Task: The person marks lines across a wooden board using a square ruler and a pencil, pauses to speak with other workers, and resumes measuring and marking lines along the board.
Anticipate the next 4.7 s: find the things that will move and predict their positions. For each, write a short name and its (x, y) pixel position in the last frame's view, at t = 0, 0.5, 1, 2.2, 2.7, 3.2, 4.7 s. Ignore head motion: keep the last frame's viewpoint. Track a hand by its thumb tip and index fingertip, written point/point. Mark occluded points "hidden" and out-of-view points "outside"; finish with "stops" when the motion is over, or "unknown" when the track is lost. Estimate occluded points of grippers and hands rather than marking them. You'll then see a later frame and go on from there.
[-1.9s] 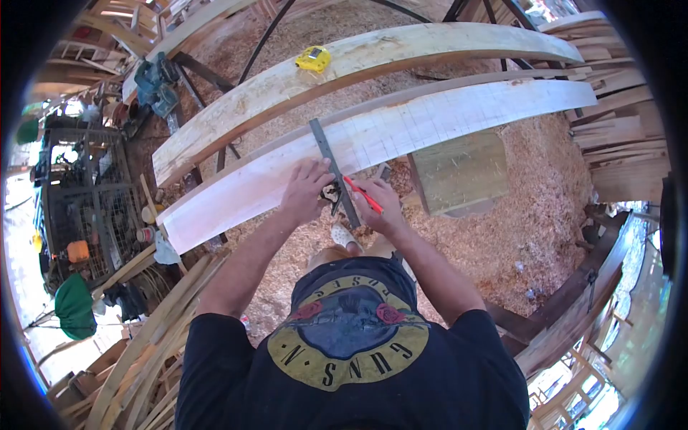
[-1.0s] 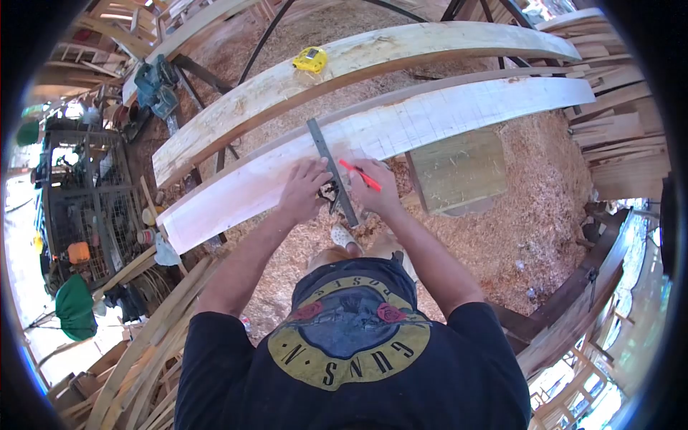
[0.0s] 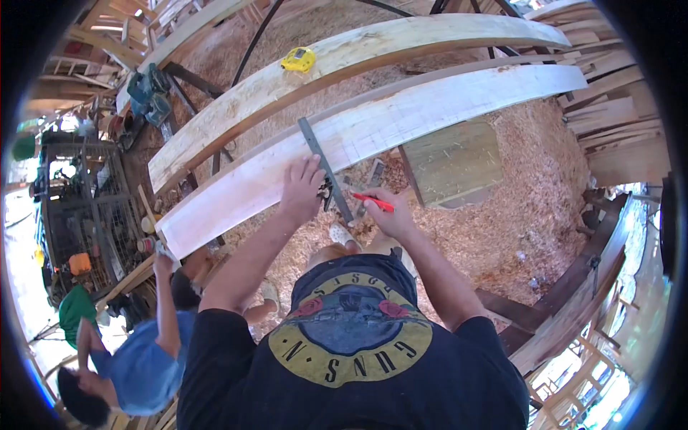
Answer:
metal combination square: (328, 174) (286, 176) (318, 178) stops
red pencil: (372, 201) (398, 214) (393, 216) (383, 207) (357, 184) (369, 191) (367, 191)
left hand: (316, 197)/(322, 172) (300, 182)/(294, 170) (317, 185)/(317, 175) stops
right hand: (367, 202)/(364, 194) (390, 213)/(389, 207) (386, 216)/(385, 211) (375, 205)/(370, 200) (350, 182)/(345, 176) (363, 187)/(356, 181) (362, 185)/(354, 179)

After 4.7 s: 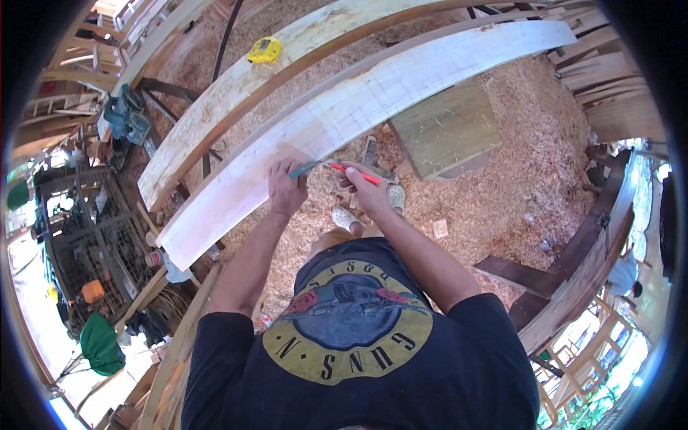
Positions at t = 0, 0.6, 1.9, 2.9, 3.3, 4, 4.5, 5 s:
red pencil: (356, 174) (366, 174) (459, 220) (460, 214) (457, 205) (456, 200) (449, 201) (447, 203)
right hand: (349, 169)/(341, 163) (359, 170)/(349, 162) (447, 224)/(449, 232) (454, 213)/(457, 220) (452, 211)/(452, 217) (456, 208)/(456, 213) (455, 210)/(454, 216) (453, 206)/(449, 215)

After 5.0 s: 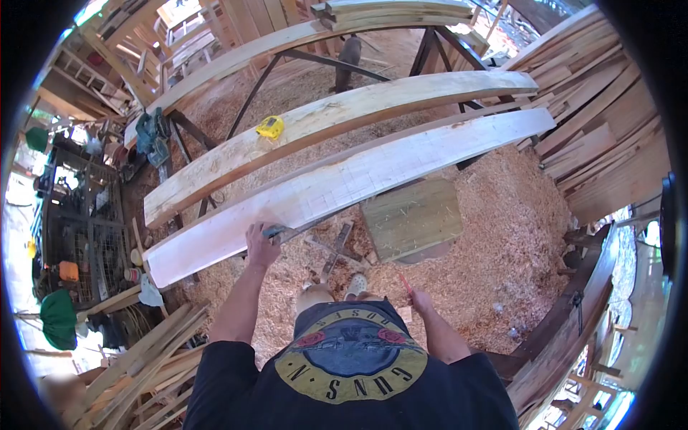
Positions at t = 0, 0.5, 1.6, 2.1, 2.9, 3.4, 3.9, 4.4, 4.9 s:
metal combination square: (274, 230) (274, 230) (274, 231) (274, 231) (274, 232) (267, 249) (259, 257) (236, 260) (271, 237)
red pencil: (405, 286) (404, 287) (402, 289) (403, 287) (395, 289) (374, 289) (423, 300) (472, 309) (368, 281)
left hand: (276, 238)/(276, 227) (277, 237)/(274, 227) (278, 238)/(277, 227) (276, 238)/(276, 227) (277, 238)/(272, 231) (270, 256)/(268, 250) (259, 260)/(259, 252) (233, 266)/(227, 251) (263, 252)/(266, 241)
right hand: (410, 289)/(406, 298) (409, 295)/(405, 302) (406, 298)/(405, 299) (406, 299)/(406, 297) (398, 302)/(397, 298) (378, 303)/(378, 301) (541, 333)/(544, 330) (455, 319)/(457, 321) (359, 295)/(360, 296)

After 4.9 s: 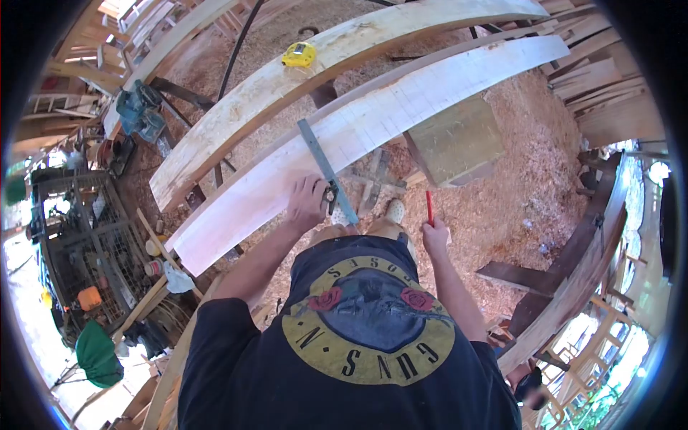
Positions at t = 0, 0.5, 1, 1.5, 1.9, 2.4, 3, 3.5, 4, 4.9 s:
red pencil: (430, 209) (428, 212) (425, 207) (425, 209) (424, 209) (421, 195) (383, 139) (339, 130) (340, 141) (337, 141)
left hand: (323, 199)/(326, 185) (329, 198)/(332, 174) (331, 198)/(333, 173) (331, 197)/(333, 174) (331, 197)/(333, 175) (331, 197)/(333, 172) stops
right hand: (424, 225)/(424, 225) (424, 227)/(424, 227) (421, 224)/(420, 224) (420, 225)/(420, 225) (420, 224)/(419, 223) (414, 211)/(409, 210) (358, 140)/(356, 139) (327, 130)/(324, 124) (329, 139)/(325, 130) (326, 139)/(322, 130)

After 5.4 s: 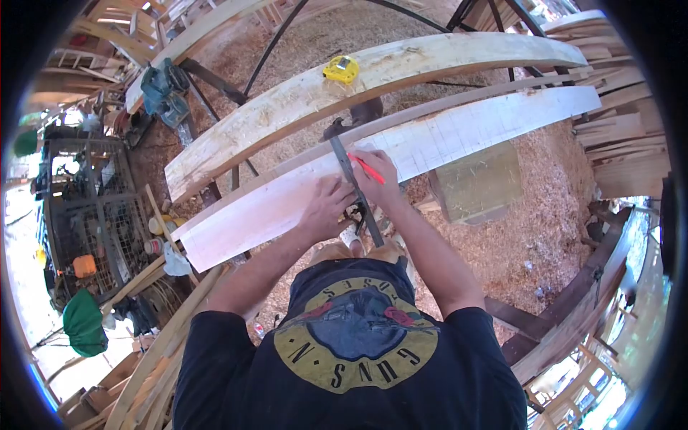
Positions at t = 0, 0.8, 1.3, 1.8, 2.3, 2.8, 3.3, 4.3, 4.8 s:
metal combination square: (357, 192) (359, 196) (359, 195) (358, 195) (358, 197) (359, 197) (360, 196) (337, 204) (348, 203)
red pencil: (367, 169) (383, 196) (386, 213) (386, 213) (378, 196) (386, 200) (381, 202) (426, 238) (422, 241)
left hand: (349, 224)/(355, 196) (348, 223)/(356, 196) (347, 222)/(356, 196) (347, 222)/(356, 196) (347, 222)/(357, 195) (346, 221)/(356, 196) (346, 222)/(355, 196) (346, 217)/(342, 209) (355, 207)/(354, 201)
right hand: (354, 164)/(353, 153) (371, 193)/(370, 180) (374, 205)/(373, 194) (374, 207)/(373, 197) (368, 190)/(367, 182) (373, 193)/(373, 184) (369, 196)/(368, 187) (417, 233)/(416, 228) (410, 234)/(410, 230)

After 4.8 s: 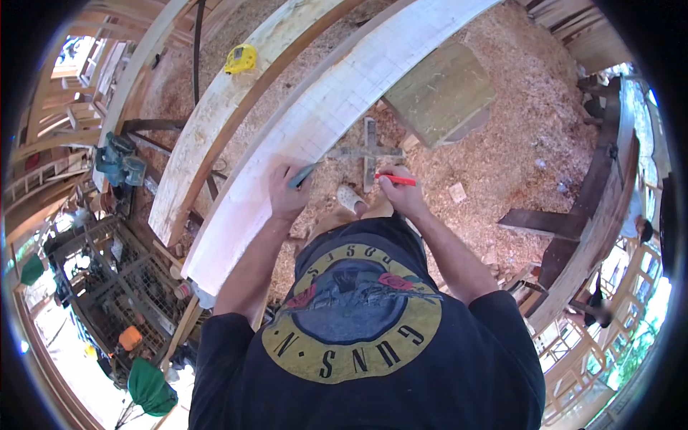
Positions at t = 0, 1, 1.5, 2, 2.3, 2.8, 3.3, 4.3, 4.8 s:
red pencil: (397, 180) (382, 178) (379, 178) (369, 175) (369, 174) (353, 162) (347, 165) (374, 166) (402, 194)
left hand: (310, 176)/(306, 170) (313, 174)/(308, 170) (313, 174)/(309, 169) (313, 174)/(308, 170) (312, 174)/(308, 170) (312, 173)/(309, 169) (312, 171)/(309, 169) (312, 172)/(310, 166) (308, 168)/(294, 162)
right hand: (381, 177)/(380, 173) (366, 179)/(366, 175) (362, 180)/(362, 174) (354, 177)/(353, 172) (354, 175)/(353, 170) (338, 159)/(331, 157) (333, 163)/(326, 159) (358, 163)/(346, 157) (393, 196)/(390, 188)

